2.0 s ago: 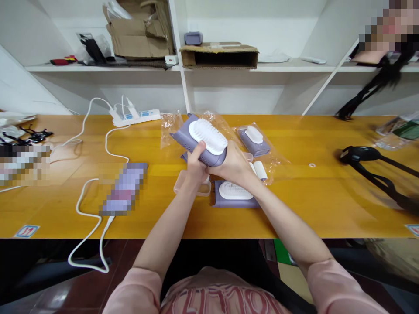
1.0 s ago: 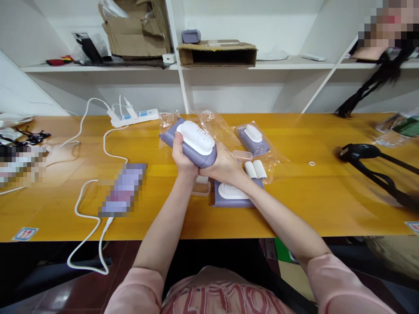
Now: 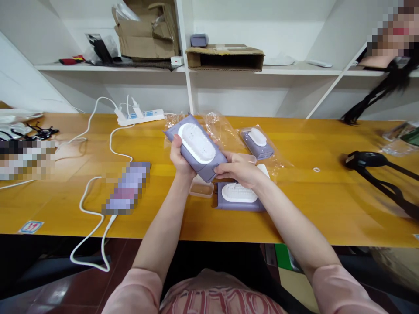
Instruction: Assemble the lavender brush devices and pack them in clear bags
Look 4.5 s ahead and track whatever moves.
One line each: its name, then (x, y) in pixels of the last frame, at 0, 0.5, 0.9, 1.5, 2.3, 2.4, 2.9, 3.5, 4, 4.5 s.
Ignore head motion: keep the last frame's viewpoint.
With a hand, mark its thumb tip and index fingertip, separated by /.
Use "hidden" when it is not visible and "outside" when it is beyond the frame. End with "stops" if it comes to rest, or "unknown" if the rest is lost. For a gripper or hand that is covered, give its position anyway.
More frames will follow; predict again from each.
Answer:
lavender brush device with white bristle pad: (196, 148) (200, 149) (195, 150) (197, 148) (203, 140) (201, 141) (208, 143) (210, 144) (204, 146) (204, 148)
left hand: (175, 132)/(202, 130) (181, 135)/(203, 128) (176, 139)/(199, 130) (177, 140)/(200, 128) (204, 148)/(209, 135) (210, 149)/(209, 134) (216, 151)/(210, 137) (211, 140)/(205, 131) (199, 137)/(201, 131) (194, 134)/(202, 133)
right hand: (214, 171)/(213, 160) (215, 177)/(212, 163) (213, 176)/(212, 161) (213, 175)/(212, 160) (223, 159)/(215, 154) (220, 164)/(215, 149) (211, 172)/(224, 146) (210, 172)/(215, 145) (208, 173)/(215, 148) (206, 174)/(218, 152)

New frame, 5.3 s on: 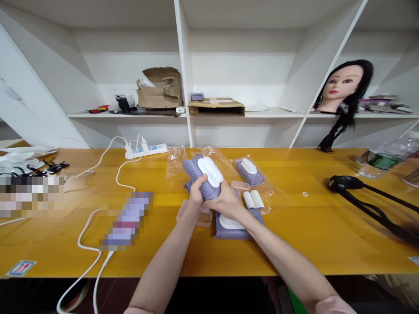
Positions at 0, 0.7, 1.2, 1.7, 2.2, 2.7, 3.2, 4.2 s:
lavender brush device with white bristle pad: (204, 176) (201, 175) (198, 173) (201, 175) (213, 167) (216, 167) (221, 170) (225, 173)
left hand: (207, 174)/(209, 172) (203, 172)/(205, 170) (203, 175)/(200, 166) (203, 171)/(204, 168) (214, 177)/(214, 177) (220, 178)/(216, 173) (224, 193)/(218, 172) (208, 180)/(203, 166)
right hand: (204, 204)/(213, 181) (202, 203)/(210, 183) (200, 202)/(209, 180) (200, 203)/(208, 180) (221, 182)/(213, 188) (221, 190)/(222, 182) (224, 194)/(224, 183) (237, 176)/(245, 162)

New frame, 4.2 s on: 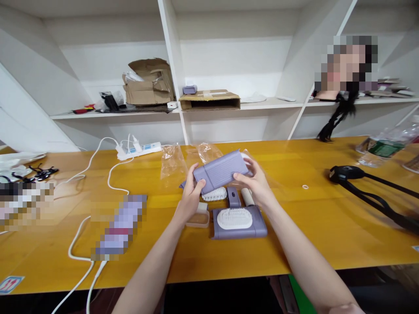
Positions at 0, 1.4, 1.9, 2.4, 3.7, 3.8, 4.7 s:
lavender brush device with white bristle pad: (221, 171) (220, 183) (217, 188) (215, 186) (213, 183) (214, 183) (204, 182)
left hand: (202, 179)/(198, 165) (199, 184)/(202, 169) (196, 172)/(204, 176) (192, 171)/(201, 174) (191, 169)/(198, 175) (190, 169)/(198, 175) (191, 171)/(195, 172)
right hand: (233, 174)/(242, 158) (231, 186)/(224, 167) (225, 192)/(218, 174) (223, 190)/(216, 173) (218, 188)/(212, 171) (218, 188)/(211, 171) (211, 189)/(207, 165)

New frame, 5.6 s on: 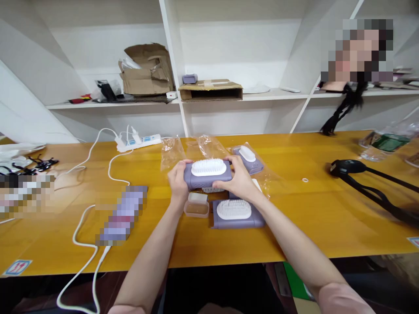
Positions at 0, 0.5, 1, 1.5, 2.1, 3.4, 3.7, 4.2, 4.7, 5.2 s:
lavender brush device with white bristle pad: (208, 174) (207, 176) (202, 174) (199, 175) (198, 175) (205, 172) (207, 174) (198, 172) (196, 166) (207, 177)
left hand: (181, 162)/(193, 163) (179, 162)/(192, 162) (181, 162)/(184, 154) (180, 164)/(186, 154) (182, 163)/(184, 152) (181, 162)/(182, 146) (193, 166)/(189, 149) (185, 159)/(184, 150) (202, 176)/(195, 158) (219, 186)/(217, 161)
right hand: (213, 184)/(222, 159) (214, 191)/(214, 166) (205, 194)/(211, 168) (202, 198)/(206, 170) (202, 197)/(210, 172) (211, 191)/(213, 168) (211, 193)/(208, 174) (200, 196)/(201, 179) (224, 175)/(225, 152) (213, 179)/(224, 155)

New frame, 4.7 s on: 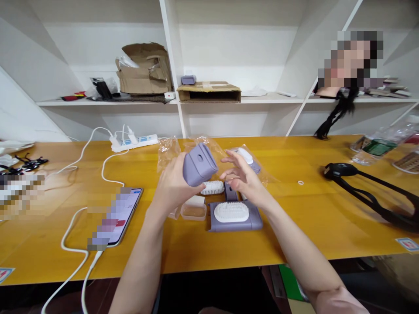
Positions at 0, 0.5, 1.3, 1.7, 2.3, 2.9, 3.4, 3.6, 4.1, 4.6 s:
lavender brush device with white bristle pad: (195, 167) (206, 179) stops
left hand: (201, 178)/(193, 159) (217, 188)/(216, 163) (217, 182)/(212, 161) (218, 184)/(212, 163) stops
right hand: (223, 178)/(224, 154) (212, 181)/(223, 157) (217, 175)/(220, 160) (222, 170)/(221, 161) (224, 167)/(221, 161) (224, 167)/(221, 160) (225, 166)/(222, 159) (225, 165)/(222, 159) (225, 166)/(222, 159) (219, 164)/(218, 160)

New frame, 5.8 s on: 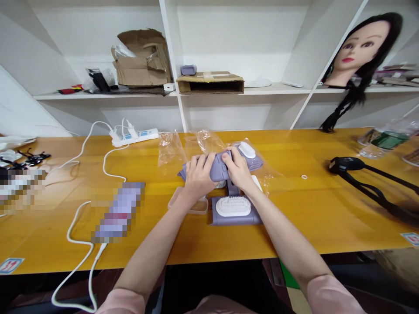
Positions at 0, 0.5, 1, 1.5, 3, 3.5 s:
lavender brush device with white bristle pad: (206, 168) (202, 166) (204, 168) (205, 171) (195, 155) (197, 160)
left hand: (220, 175)/(214, 154) (214, 173)/(206, 152) (216, 175)/(209, 153) (215, 178)/(211, 156) (200, 157)/(197, 150) (189, 150)/(196, 147)
right hand: (223, 154)/(222, 154) (219, 167)/(221, 164) (218, 178)/(220, 165) (220, 180)/(220, 168) (207, 185)/(219, 149) (203, 191)/(214, 167)

